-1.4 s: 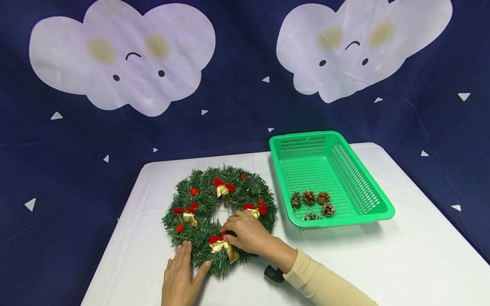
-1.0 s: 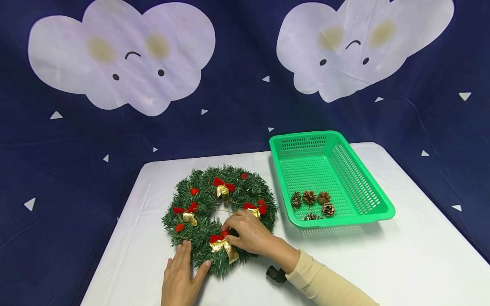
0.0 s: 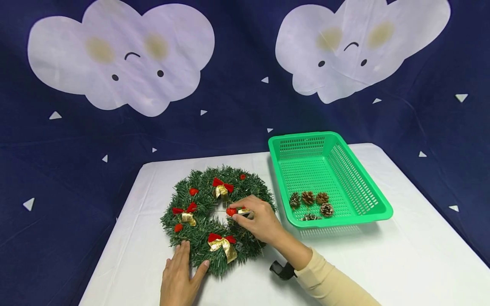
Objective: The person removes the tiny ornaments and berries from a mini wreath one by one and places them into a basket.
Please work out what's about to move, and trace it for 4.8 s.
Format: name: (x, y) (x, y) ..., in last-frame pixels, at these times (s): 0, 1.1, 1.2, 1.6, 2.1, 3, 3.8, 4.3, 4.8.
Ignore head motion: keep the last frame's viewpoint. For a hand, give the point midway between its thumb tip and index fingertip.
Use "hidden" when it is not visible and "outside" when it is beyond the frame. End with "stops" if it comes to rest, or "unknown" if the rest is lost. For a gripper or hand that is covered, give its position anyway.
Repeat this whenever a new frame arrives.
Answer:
small red berry ornament: (231, 212) (273, 189) (276, 189) (286, 188) (296, 188) (311, 209) stops
right hand: (231, 213) (274, 190) (277, 190) (287, 188) (297, 187) (303, 190) (280, 189) (267, 191) (259, 194)

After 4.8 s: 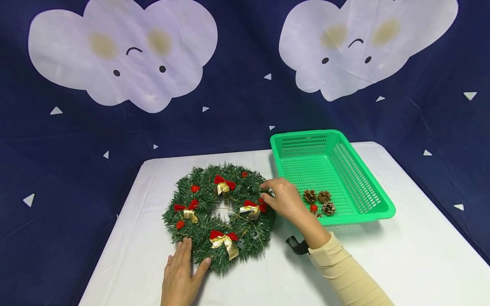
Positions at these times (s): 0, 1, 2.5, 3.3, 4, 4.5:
small red berry ornament: (261, 200) hidden (263, 199) (254, 192) (267, 185) (279, 182)
right hand: (261, 192) (259, 195) (261, 197) (252, 192) (266, 184) (278, 181)

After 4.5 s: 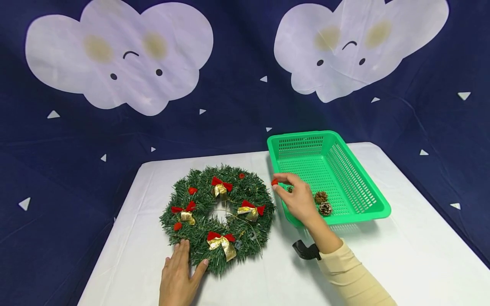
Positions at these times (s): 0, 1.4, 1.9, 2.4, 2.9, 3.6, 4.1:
small red berry ornament: (275, 183) (301, 189) (308, 190) (299, 215) stops
right hand: (274, 182) (300, 186) (308, 186) (312, 186) (297, 184) (265, 181) (251, 172)

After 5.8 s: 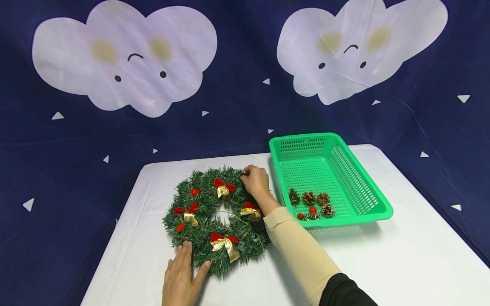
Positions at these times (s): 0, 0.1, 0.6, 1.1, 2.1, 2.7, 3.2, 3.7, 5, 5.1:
small red berry ornament: (246, 173) (246, 174) (246, 174) (246, 174) (247, 175) (242, 167) (247, 164) (256, 165) (293, 179) (296, 181)
right hand: (244, 173) (244, 173) (244, 176) (245, 175) (244, 175) (240, 167) (245, 164) (254, 165) (291, 180) (294, 181)

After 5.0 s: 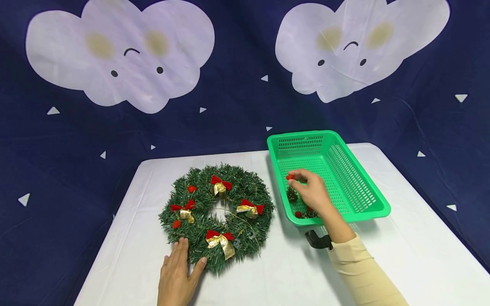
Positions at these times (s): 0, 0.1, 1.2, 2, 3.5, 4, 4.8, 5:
small red berry ornament: (290, 177) (293, 179) (311, 187) (303, 209) stops
right hand: (289, 177) (292, 179) (311, 188) (313, 190) (259, 180) (236, 177) (206, 178) (203, 179)

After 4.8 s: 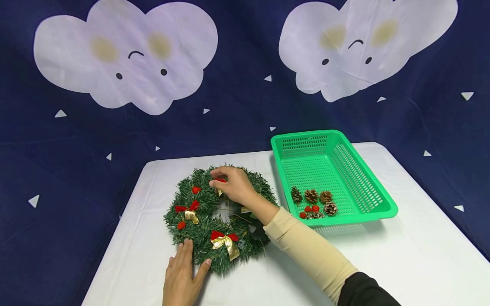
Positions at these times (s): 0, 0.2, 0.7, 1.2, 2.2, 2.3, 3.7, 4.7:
small red berry ornament: (196, 190) (196, 190) (196, 190) (196, 190) (196, 189) (196, 189) (199, 184) (228, 180)
right hand: (210, 179) (207, 180) (200, 182) (195, 184) (194, 189) (194, 190) (197, 185) (225, 181)

